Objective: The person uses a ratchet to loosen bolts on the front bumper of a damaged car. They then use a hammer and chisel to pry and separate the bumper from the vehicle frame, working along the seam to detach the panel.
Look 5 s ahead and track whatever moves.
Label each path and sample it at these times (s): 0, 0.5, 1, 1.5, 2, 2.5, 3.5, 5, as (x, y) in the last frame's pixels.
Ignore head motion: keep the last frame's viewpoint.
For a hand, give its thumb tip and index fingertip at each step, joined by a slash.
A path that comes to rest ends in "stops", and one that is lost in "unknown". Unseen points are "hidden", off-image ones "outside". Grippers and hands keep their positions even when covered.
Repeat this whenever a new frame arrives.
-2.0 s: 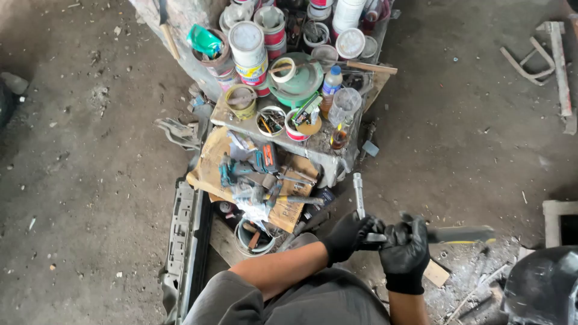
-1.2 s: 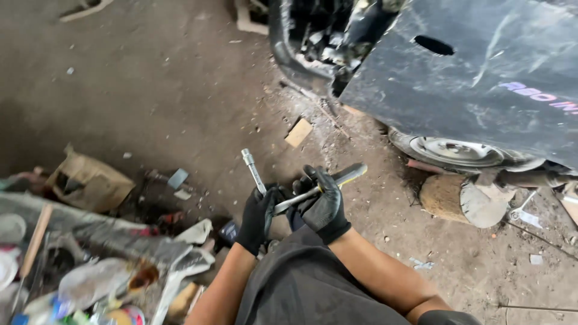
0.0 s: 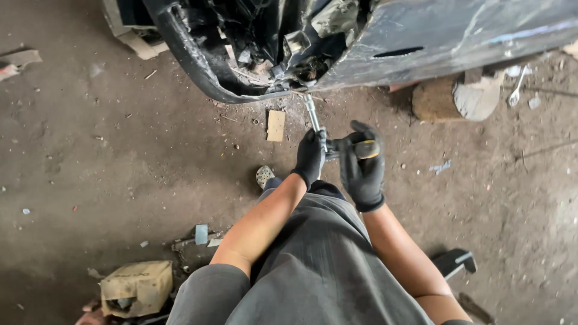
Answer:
ratchet wrench with grey-yellow handle and socket extension: (340, 153) (324, 153) (331, 153) (335, 136) (333, 142) (324, 143) (321, 155) (301, 188)
left hand: (324, 133)/(328, 132) (308, 128)/(309, 132) (296, 127)/(301, 135) (306, 124)/(312, 132) (314, 140)/(317, 147) (310, 133)/(315, 136) (301, 135)/(302, 134) (303, 158)/(305, 160)
right hand: (346, 144)/(359, 127) (320, 154)/(327, 143) (381, 134)/(390, 124) (320, 155)/(324, 130) (314, 160)/(315, 142) (308, 153)/(310, 135) (330, 145)/(332, 143) (295, 219)/(291, 211)

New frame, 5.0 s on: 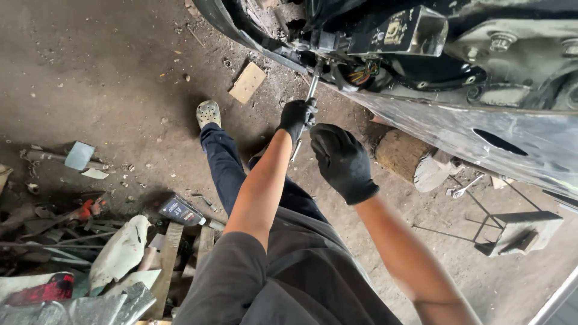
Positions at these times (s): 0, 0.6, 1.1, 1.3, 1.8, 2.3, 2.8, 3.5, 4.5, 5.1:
ratchet wrench with grey-yellow handle and socket extension: (312, 126) (312, 132) (332, 140) (325, 146) (327, 144) (330, 144) (339, 141) (324, 139) (323, 132) (338, 128)
left hand: (315, 102)/(316, 107) (317, 102)/(315, 113) (315, 110)/(309, 115) (313, 113)/(307, 118) (316, 111)/(310, 116) (320, 113)/(314, 117) (338, 106)/(336, 111) (324, 105)/(322, 116) (322, 104)/(321, 113) (327, 96)/(318, 101)
right hand: (315, 146)/(314, 134) (316, 140)/(320, 143) (343, 152)/(349, 145) (339, 157)/(342, 153) (339, 150)/(349, 151) (338, 153)/(349, 151) (349, 167)/(351, 143) (335, 160)/(336, 144) (327, 148)/(332, 147) (346, 135)/(359, 133)

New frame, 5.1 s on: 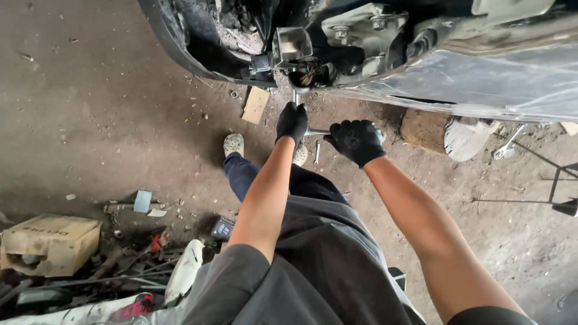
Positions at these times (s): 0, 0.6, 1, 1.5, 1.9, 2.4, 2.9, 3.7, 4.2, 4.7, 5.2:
ratchet wrench with grey-yellow handle and socket extension: (321, 133) (318, 140) (301, 132) (307, 134) (320, 135) (300, 136) (315, 137) (303, 139) (307, 143) (374, 155) (441, 98)
left hand: (304, 105)/(297, 111) (302, 111)/(298, 116) (304, 104)/(303, 110) (295, 102)/(294, 108) (297, 102)/(293, 107) (299, 101)/(297, 108) (300, 104)/(295, 108) (298, 106)/(292, 108) (298, 111)/(295, 114) (338, 116)/(341, 125) (398, 52)/(402, 68)
right hand: (326, 138)/(340, 134) (325, 149)/(331, 144) (302, 141)/(307, 143) (320, 142)/(322, 136) (325, 142)/(331, 134) (306, 151)/(308, 146) (318, 142)/(328, 138) (307, 144)/(315, 145) (315, 147)/(318, 149) (414, 146)/(423, 121) outside

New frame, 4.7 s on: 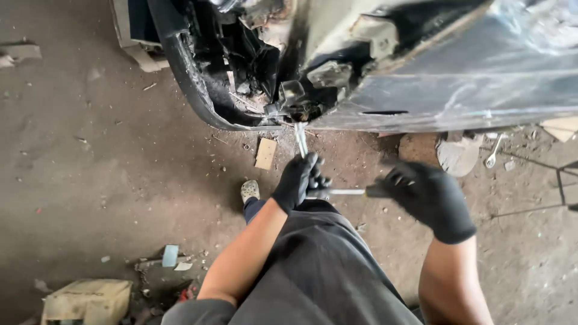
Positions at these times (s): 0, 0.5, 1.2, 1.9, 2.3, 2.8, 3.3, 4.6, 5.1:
ratchet wrench with grey-yellow handle and socket extension: (348, 191) (388, 143) (379, 149) (378, 150) (362, 152) (375, 151) (353, 156) (362, 162) (406, 147)
left hand: (314, 158)/(319, 165) (357, 99)/(364, 112) (347, 107)/(355, 120) (343, 112)/(349, 126) (351, 123)/(346, 128) (341, 110)/(348, 123) (341, 116)/(342, 122) (350, 114)/(348, 128) (366, 95)/(378, 109)
right hand: (376, 184)/(383, 159) (479, 118)/(491, 88) (404, 146)/(424, 141) (400, 148)/(409, 141) (370, 140)/(376, 147) (404, 138)/(406, 140) (360, 143)/(362, 141) (376, 154)/(374, 153) (453, 125)/(446, 113)

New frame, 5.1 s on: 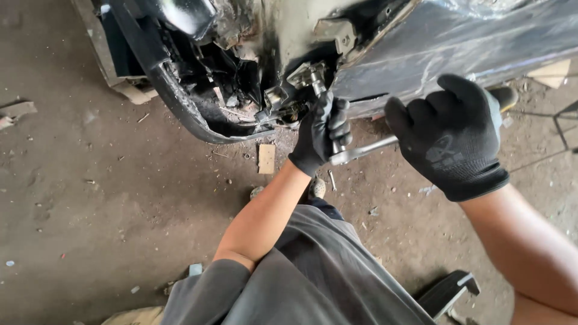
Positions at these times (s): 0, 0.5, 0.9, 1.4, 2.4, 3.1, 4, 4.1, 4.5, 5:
ratchet wrench with grey-yellow handle and socket extension: (373, 146) (376, 152) (357, 156) (351, 152) (351, 157) (353, 161) (354, 180) (353, 180) (355, 172) (362, 169)
left hand: (325, 96)/(343, 107) (329, 97)/(341, 113) (330, 90)/(342, 108) (303, 130)/(325, 141) (310, 122)/(319, 132) (311, 118)/(325, 126) (311, 146)/(322, 157) (315, 145)/(327, 159) (308, 130)/(324, 144) (320, 128)/(327, 136)
right hand: (409, 120)/(398, 111) (401, 133)/(425, 143) (367, 141)/(380, 145) (374, 133)/(384, 130) (368, 133)/(379, 138) (378, 154)/(380, 126) (365, 161)/(383, 168) (358, 164)/(374, 167) (378, 157)/(380, 149) (386, 152)/(384, 146)

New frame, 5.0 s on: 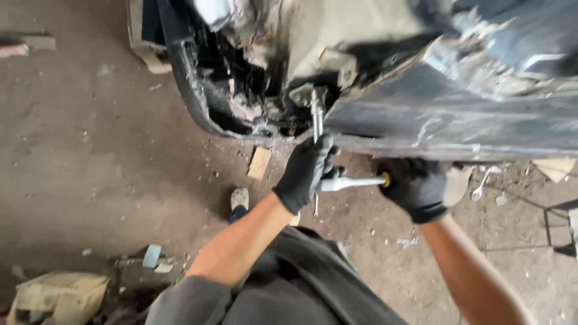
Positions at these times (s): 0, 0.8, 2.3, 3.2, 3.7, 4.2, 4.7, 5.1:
ratchet wrench with grey-yellow handle and socket extension: (359, 181) (348, 182) (324, 177) (328, 187) (339, 186) (348, 183) (338, 164) (321, 209)
left hand: (329, 135)/(333, 144) (318, 135)/(327, 149) (317, 128)/(322, 140) (312, 147)/(316, 163) (303, 142)/(312, 158) (319, 139)/(319, 153) (311, 119)/(311, 130) (301, 170)/(305, 182)
right hand: (384, 171)/(383, 164) (377, 172)/(383, 174) (333, 177)/(337, 169) (334, 175)/(347, 182) (354, 194)/(369, 171) (366, 170)/(372, 168) (356, 159)/(369, 162) (321, 218)/(325, 209)

